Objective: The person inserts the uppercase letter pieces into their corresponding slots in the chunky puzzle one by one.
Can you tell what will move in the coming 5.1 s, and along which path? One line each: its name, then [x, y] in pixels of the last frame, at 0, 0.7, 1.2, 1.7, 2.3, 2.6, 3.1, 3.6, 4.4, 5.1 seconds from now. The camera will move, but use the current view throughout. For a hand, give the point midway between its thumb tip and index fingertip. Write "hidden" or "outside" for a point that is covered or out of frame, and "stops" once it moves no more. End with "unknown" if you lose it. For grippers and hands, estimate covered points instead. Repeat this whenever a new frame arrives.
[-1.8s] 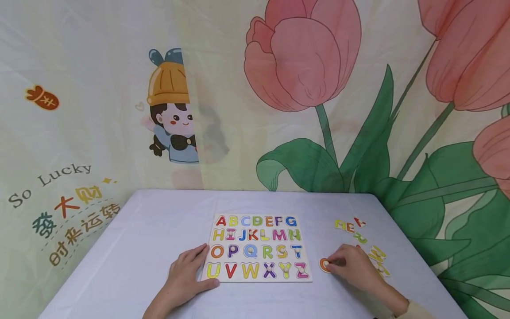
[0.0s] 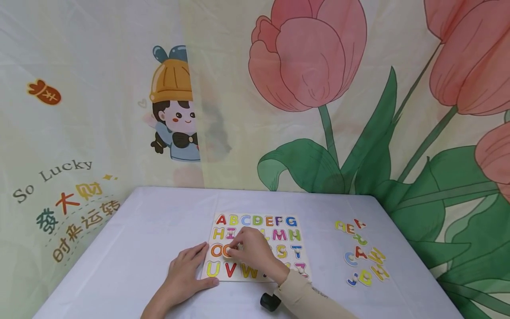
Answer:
orange letter O piece: [228, 251] [217, 250] stops
light blue letter C piece: [351, 259] [351, 259] [351, 259] [351, 259] [351, 259] [351, 259] [351, 259] [350, 257] [312, 235] [268, 223]
right hand: [226, 252] [214, 251] [214, 251] [213, 251] [245, 248] [295, 247] [346, 256] [348, 259] [310, 237] [264, 224]

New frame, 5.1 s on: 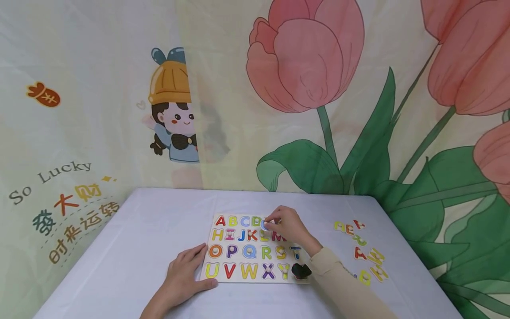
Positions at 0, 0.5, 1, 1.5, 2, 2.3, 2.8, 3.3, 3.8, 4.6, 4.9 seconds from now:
light blue letter C piece: [267, 224] [247, 221] stops
yellow letter U piece: [339, 226] [339, 226] [339, 226] [339, 226] [339, 226] [339, 226] [339, 226] [339, 226] [338, 226] [334, 231] [334, 236]
right hand: [262, 225] [245, 221] [242, 221] [241, 221] [241, 220] [261, 219] [318, 220] [339, 225] [339, 227] [337, 234] [335, 239]

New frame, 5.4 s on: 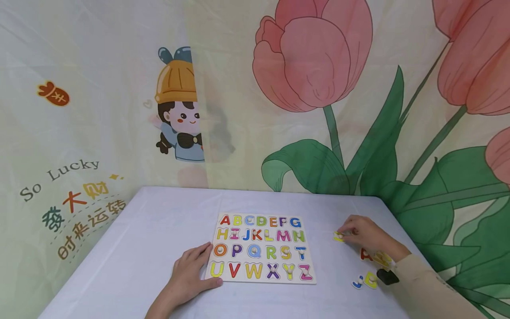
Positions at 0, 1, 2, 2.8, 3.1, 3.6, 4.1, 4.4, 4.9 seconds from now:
yellow letter U piece: [339, 237] [339, 237] [292, 254] [251, 263] [240, 267] [227, 268] [221, 268] stops
right hand: [339, 237] [338, 239] [290, 255] [250, 266] [238, 269] [225, 269] [219, 269] [217, 269] [214, 268]

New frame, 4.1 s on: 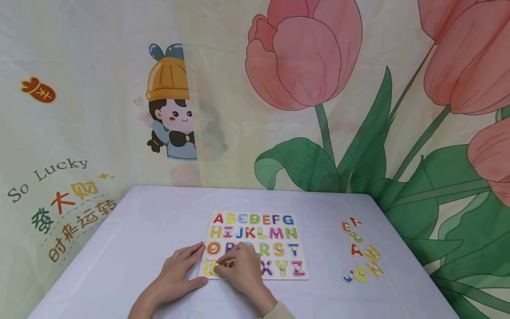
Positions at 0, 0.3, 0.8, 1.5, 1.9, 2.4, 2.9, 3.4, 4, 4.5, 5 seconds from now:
blue letter J piece: [348, 278] [348, 278] [348, 278] [348, 278] [348, 278] [348, 278] [348, 278] [348, 278] [341, 275] [308, 256] [275, 242]
right hand: [213, 268] [210, 267] [208, 266] [205, 268] [206, 269] [227, 265] [309, 263] [348, 277] [341, 276] [307, 255] [272, 241]

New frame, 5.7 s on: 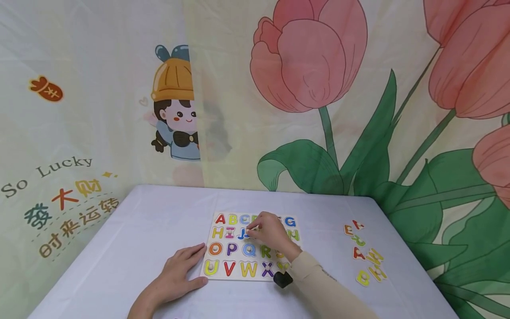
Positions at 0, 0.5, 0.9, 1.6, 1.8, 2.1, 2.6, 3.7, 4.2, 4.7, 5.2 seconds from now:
red letter A piece: [359, 253] [359, 253] [359, 253] [359, 253] [359, 253] [359, 253] [359, 253] [339, 241] [294, 226] [257, 219] [231, 219]
right hand: [245, 233] [239, 234] [239, 234] [248, 234] [268, 237] [304, 241] [349, 250] [337, 244] [292, 228] [255, 221] [228, 220]

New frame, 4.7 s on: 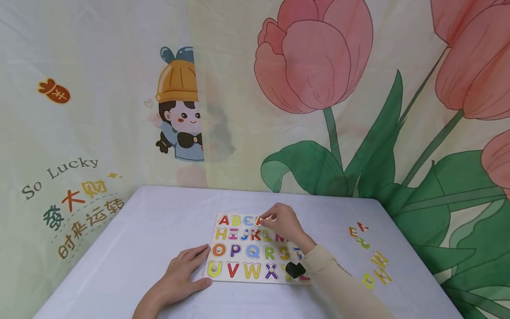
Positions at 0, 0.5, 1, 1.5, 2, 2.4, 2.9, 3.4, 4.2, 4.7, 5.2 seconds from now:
red letter A piece: [261, 221] [235, 221] [225, 221] stops
orange letter E piece: [353, 232] [353, 232] [353, 232] [353, 232] [353, 232] [353, 232] [353, 232] [353, 232] [353, 231] [351, 232] [333, 227]
right hand: [258, 223] [232, 221] [223, 220] [221, 219] [221, 219] [224, 217] [278, 211] [344, 223] [354, 234] [351, 234] [332, 227]

